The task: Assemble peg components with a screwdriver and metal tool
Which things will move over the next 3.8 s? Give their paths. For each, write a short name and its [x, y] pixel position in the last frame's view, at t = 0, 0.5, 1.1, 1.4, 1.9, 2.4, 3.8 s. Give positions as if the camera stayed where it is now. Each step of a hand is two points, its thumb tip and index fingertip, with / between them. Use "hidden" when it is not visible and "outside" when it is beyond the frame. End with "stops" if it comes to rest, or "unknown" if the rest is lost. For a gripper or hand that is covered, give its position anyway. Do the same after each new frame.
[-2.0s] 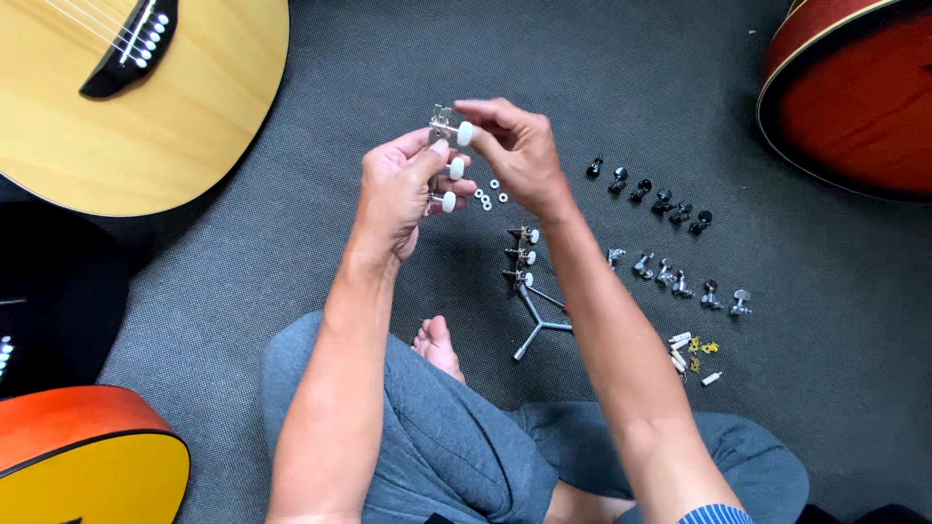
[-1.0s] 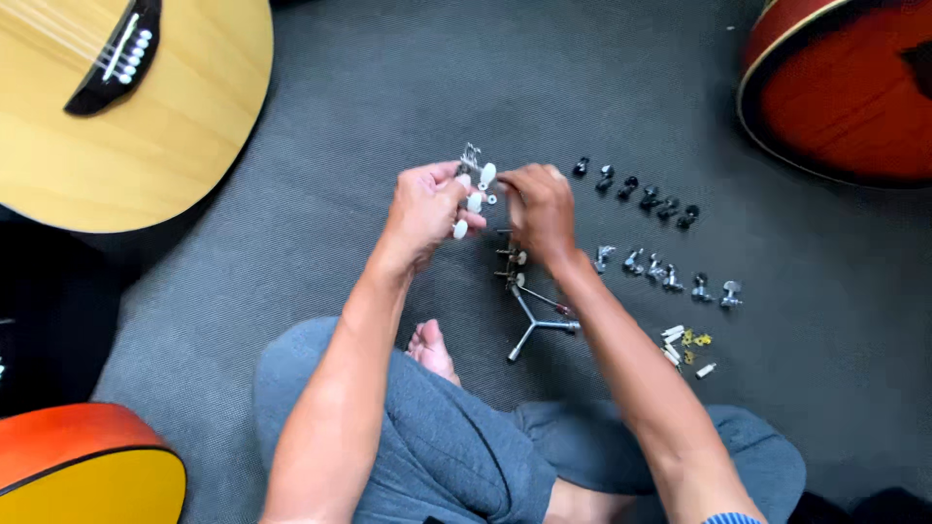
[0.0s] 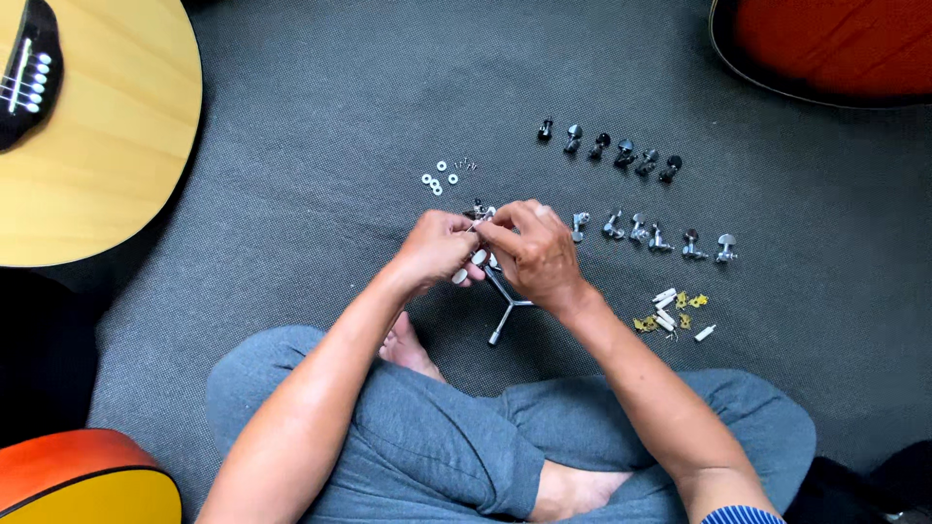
right hand: [487, 233]/[477, 231] [488, 231]/[478, 232] [487, 233]/[475, 234] [485, 230]/[473, 229] [487, 235]/[477, 236] [483, 238]/[480, 239] [507, 220]/[491, 206]

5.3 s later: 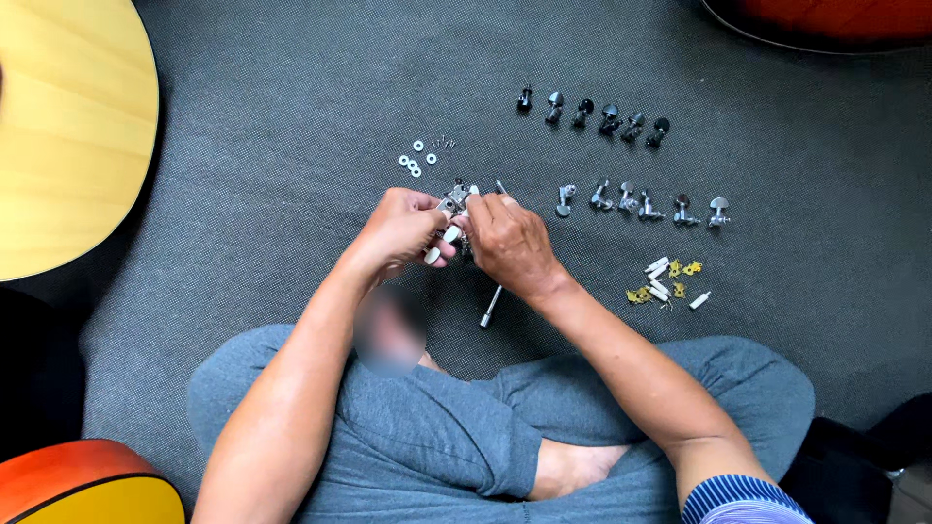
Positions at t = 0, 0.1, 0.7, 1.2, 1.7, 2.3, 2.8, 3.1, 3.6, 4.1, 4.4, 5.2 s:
left hand: [449, 220]/[452, 218] [449, 220]/[452, 217] [450, 222]/[453, 216] [453, 220]/[458, 219] [452, 225]/[457, 227] [450, 222]/[454, 224] [454, 217]/[457, 220] [452, 221]/[458, 222] [456, 225]/[463, 225] [461, 225]/[466, 228] stops
right hand: [461, 216]/[473, 212] [462, 216]/[474, 213] [465, 208]/[479, 228] [465, 211]/[479, 229] [463, 211]/[479, 230] [464, 212]/[466, 224] [475, 204]/[480, 221] [477, 213]/[483, 186] [463, 212]/[457, 212] [460, 211]/[458, 213] [469, 207]/[462, 205] [461, 210]/[454, 211]

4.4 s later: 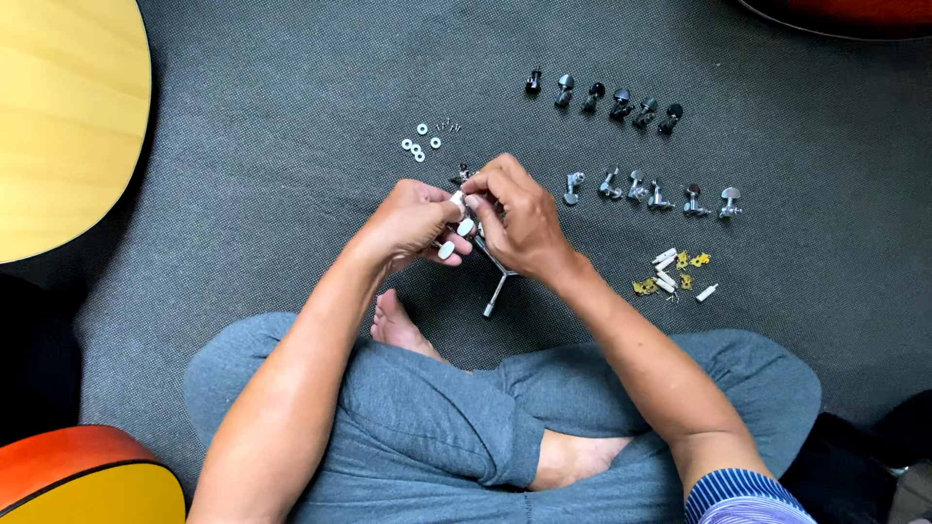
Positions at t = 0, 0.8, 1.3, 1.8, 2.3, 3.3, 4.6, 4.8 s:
three-peg tuner strip with white knobs: [457, 218] [457, 219] [455, 218] [453, 217] [441, 202] stops
black-handled screwdriver: hidden hidden hidden hidden [514, 185] [522, 152] [490, 187] [485, 182]
left hand: [464, 214]/[470, 216] [469, 206]/[469, 223] [469, 203]/[464, 222] [460, 211]/[462, 219] [442, 205]/[447, 211] [443, 205]/[447, 208] [444, 207]/[446, 210] [440, 201]/[441, 200]
right hand: [474, 195]/[467, 193] [466, 199]/[458, 199] [468, 199]/[455, 197] [463, 202]/[454, 186] [517, 195]/[509, 192] [533, 180]/[531, 170] [495, 182]/[487, 184] [496, 182]/[484, 182]

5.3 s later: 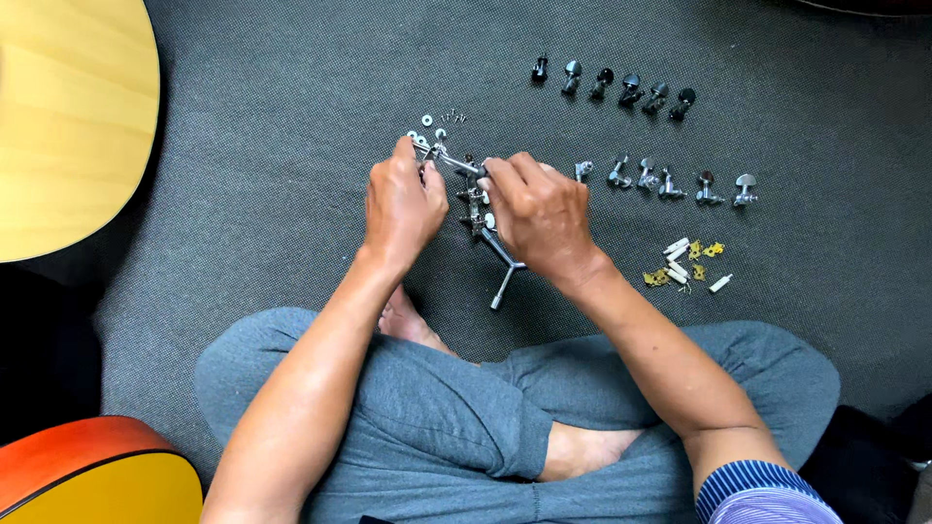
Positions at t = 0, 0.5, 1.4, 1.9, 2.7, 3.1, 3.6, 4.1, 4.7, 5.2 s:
three-peg tuner strip with white knobs: [430, 160] [421, 148] [424, 142] stops
left hand: [428, 171]/[416, 150] [414, 156]/[396, 118] [419, 150]/[400, 108] [421, 148]/[403, 103] [422, 147]/[405, 99] [430, 149]/[411, 104] [425, 147]/[408, 100] stops
right hand: [487, 177]/[490, 171] [482, 179]/[476, 161] [485, 171]/[479, 158] [493, 163]/[480, 159] [483, 173]/[490, 164] [500, 166]/[492, 178] [500, 162]/[482, 153] [490, 168]/[485, 194] [481, 181]/[492, 171] [486, 170]/[485, 174]

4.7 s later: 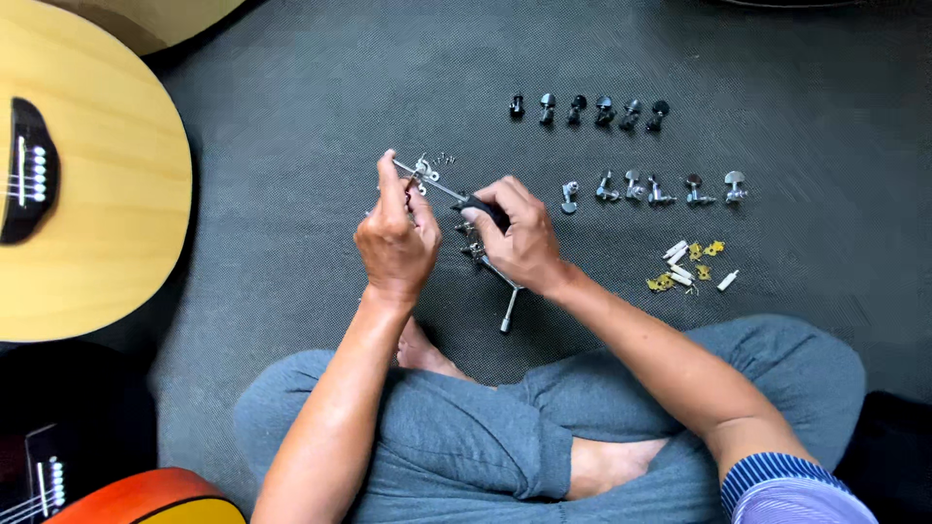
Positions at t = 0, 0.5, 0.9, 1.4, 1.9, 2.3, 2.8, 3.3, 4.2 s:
three-peg tuner strip with white knobs: [414, 183] [415, 185] [414, 184] [415, 187] [420, 190] [418, 190] [423, 190] [425, 191] [382, 184]
black-handled screwdriver: [466, 201] [469, 203] [470, 203] [469, 205] [472, 206] [468, 205] [465, 209] [470, 209] [500, 198]
left hand: [411, 193]/[390, 151] [410, 194]/[390, 153] [408, 194]/[391, 153] [411, 195]/[393, 154] [416, 198]/[401, 156] [414, 196]/[399, 156] [418, 199]/[402, 159] [421, 196]/[406, 161] [374, 172]/[370, 151]
right hand: [467, 213]/[476, 203] [470, 202]/[471, 206] [471, 203]/[475, 207] [468, 209]/[471, 214] [473, 201]/[473, 213] [462, 215]/[468, 201] [464, 213]/[452, 217] [471, 203]/[462, 220] [499, 204]/[507, 190]

